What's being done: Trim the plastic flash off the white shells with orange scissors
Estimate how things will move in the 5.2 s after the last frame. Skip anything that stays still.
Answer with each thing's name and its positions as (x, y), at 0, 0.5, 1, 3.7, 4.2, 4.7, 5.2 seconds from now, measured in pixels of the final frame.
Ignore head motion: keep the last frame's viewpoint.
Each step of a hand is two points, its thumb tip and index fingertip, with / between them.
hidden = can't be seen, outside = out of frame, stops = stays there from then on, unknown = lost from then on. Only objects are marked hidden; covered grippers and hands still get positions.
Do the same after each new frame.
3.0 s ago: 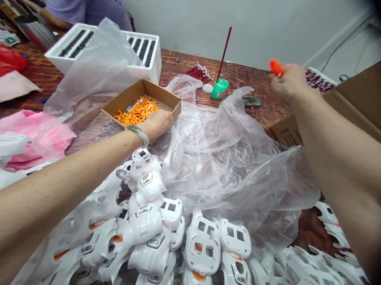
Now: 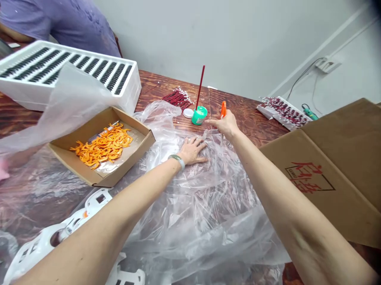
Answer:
orange-handled scissors: (224, 111) (209, 106) (224, 116) hidden hidden outside outside
green jar with red stick: (199, 116) (199, 116) (210, 124) (212, 144) stops
clear plastic sheet: (205, 198) (191, 203) (203, 204) (221, 221) stops
right hand: (206, 119)/(217, 112) (196, 114)/(206, 107) (209, 123)/(220, 114) unknown

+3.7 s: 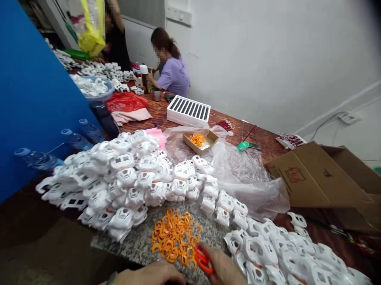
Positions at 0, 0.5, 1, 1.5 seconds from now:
orange-handled scissors: (204, 260) outside (215, 259) (217, 257)
right hand: (207, 267)/(197, 254) outside/(205, 273) (216, 273)/(222, 246) (216, 269)/(226, 247)

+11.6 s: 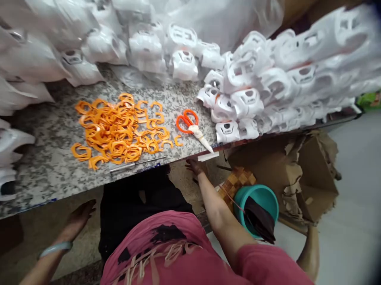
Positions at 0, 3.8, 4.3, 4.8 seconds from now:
crumpled white tissue: hidden (239, 142) (226, 148) (207, 168)
right hand: (189, 158)/(187, 158) (248, 136)/(243, 135) (227, 146)/(224, 150) (210, 165)/(209, 167)

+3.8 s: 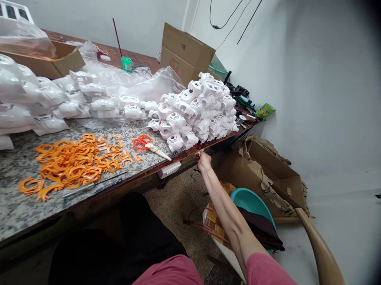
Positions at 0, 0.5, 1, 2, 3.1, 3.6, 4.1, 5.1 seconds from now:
crumpled white tissue: (198, 155) (188, 161) (182, 188) (168, 202) (169, 209) (162, 207) stops
right hand: (201, 148)/(199, 149) (187, 159)/(187, 163) (183, 184)/(184, 187) (176, 208)/(175, 200) (180, 203)/(176, 194) (165, 217)/(167, 201) (171, 209)/(170, 199) (172, 210)/(170, 198)

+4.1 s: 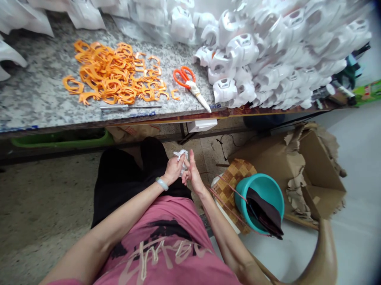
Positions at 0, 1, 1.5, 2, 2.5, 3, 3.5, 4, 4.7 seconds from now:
crumpled white tissue: (182, 158) (181, 158) (178, 158) (190, 171) (192, 175) (181, 169) (182, 162) (185, 165) (185, 163)
left hand: (186, 156)/(183, 165) (186, 154)/(184, 165) (178, 149)/(180, 160) (189, 154)/(192, 173) (198, 170)/(191, 179) (184, 161)/(184, 171) (175, 153)/(187, 160) (182, 161)/(183, 165) (180, 158)/(181, 158)
right hand: (191, 160)/(190, 152) (193, 161)/(191, 151) (209, 159)/(190, 150) (185, 170)/(193, 148) (190, 172)/(190, 152) (215, 158)/(222, 150) (185, 162)/(184, 159) (188, 161)/(189, 165) (190, 165)/(192, 167)

